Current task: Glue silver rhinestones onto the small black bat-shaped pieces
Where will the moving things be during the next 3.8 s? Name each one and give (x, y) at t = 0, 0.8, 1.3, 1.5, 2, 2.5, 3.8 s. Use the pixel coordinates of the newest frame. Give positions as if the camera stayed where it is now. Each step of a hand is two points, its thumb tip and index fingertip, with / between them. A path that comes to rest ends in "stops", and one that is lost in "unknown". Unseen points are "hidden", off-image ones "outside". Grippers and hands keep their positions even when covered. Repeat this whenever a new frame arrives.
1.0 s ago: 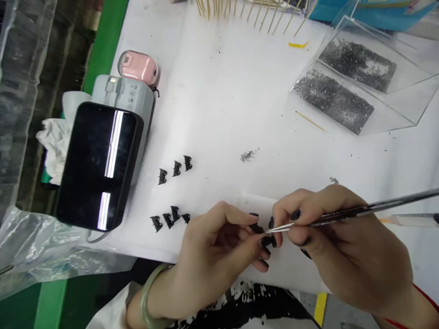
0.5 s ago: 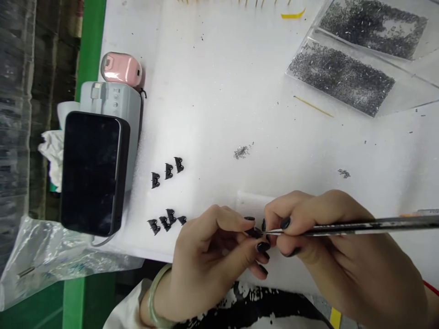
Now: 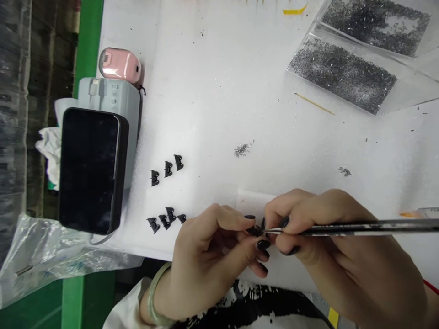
long metal tweezers with yellow end: (367, 228) (363, 213) (363, 205) (364, 203) (365, 200) (365, 198) (393, 189)
left hand: (257, 245)/(250, 231) (253, 246)/(250, 250) (254, 248)/(251, 247) (255, 249)/(251, 248) (255, 250)/(249, 250) (257, 250)/(252, 244) (258, 243)/(253, 239)
right hand: (274, 231)/(296, 238) (270, 228)/(293, 232) (273, 224)/(295, 234) (275, 222)/(287, 229) (271, 221)/(291, 232) (274, 222)/(292, 235) (280, 217)/(291, 225)

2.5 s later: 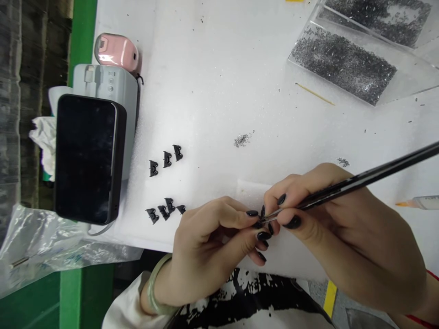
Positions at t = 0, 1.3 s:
long metal tweezers with yellow end: (365, 178) (393, 170)
right hand: (274, 208)/(293, 218) (281, 203)/(291, 209)

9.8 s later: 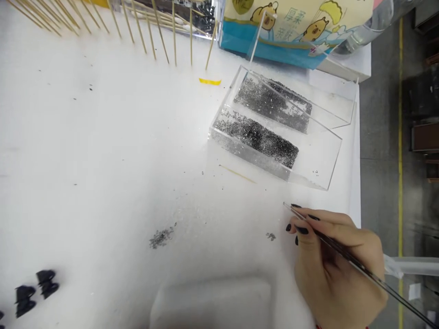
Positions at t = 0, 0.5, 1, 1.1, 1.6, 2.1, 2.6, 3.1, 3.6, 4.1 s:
long metal tweezers with yellow end: (360, 268) (359, 279) (318, 285) (310, 288) (307, 310) (311, 305) (312, 302) outside outside outside
right hand: (294, 223)/(307, 230) (293, 227)/(296, 228) (257, 297)/(257, 321) (251, 291)/(250, 315) (246, 303)/(251, 323) (246, 297)/(252, 322) (247, 292)/(249, 323) outside outside outside

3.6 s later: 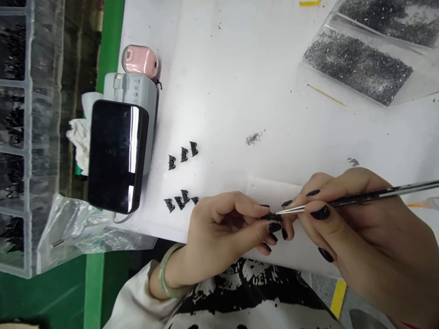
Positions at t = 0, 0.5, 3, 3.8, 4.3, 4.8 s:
long metal tweezers with yellow end: (377, 195) (367, 214) (298, 207) (373, 167) (373, 168) (378, 169)
small black bat-shaped piece: (272, 217) (273, 217) hidden (276, 234) (273, 229) (270, 225)
left hand: (276, 225)/(267, 223) (279, 228)/(266, 223) (278, 296)/(276, 307) (268, 241)/(273, 244) (267, 237)/(268, 236) (262, 234)/(266, 232)
right hand: (301, 188)/(318, 211) (298, 209)/(322, 224) (271, 192)/(252, 195) (287, 174)/(297, 194) (291, 177)/(301, 193) (293, 182)/(303, 192)

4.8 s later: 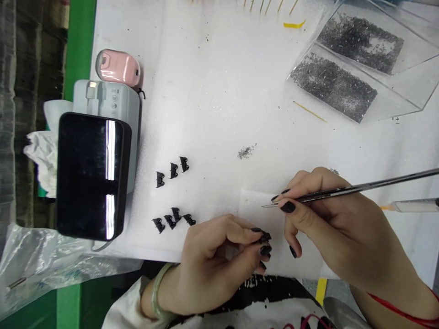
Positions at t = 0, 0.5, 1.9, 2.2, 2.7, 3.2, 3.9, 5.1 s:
long metal tweezers with yellow end: (357, 188) (362, 185) (350, 247) (354, 229) (358, 222) (367, 222) hidden hidden
small black bat-shaped piece: (264, 239) (263, 235) (257, 230) (258, 229) (258, 230) (258, 232) (255, 231) (254, 238)
left hand: (256, 248)/(262, 249) (259, 246)/(265, 247) (259, 238)/(261, 235) (255, 237)/(260, 235) (258, 238)/(263, 236) (258, 234)/(265, 237) (258, 234)/(247, 243) (262, 247)/(246, 239)
right hand: (284, 197)/(294, 208) (278, 194)/(290, 210) (278, 236)/(290, 247) (281, 227)/(296, 240) (282, 221)/(295, 238) (282, 221)/(294, 238) (314, 204)/(316, 210) (286, 236)/(299, 248)

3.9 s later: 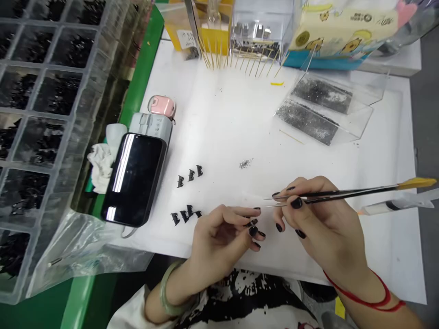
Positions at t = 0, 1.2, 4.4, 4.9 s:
long metal tweezers with yellow end: (351, 193) (341, 223) (403, 170) (400, 177)
right hand: (288, 195)/(290, 199) (271, 218)/(279, 224) (326, 175)/(331, 180) (323, 177)/(329, 180)

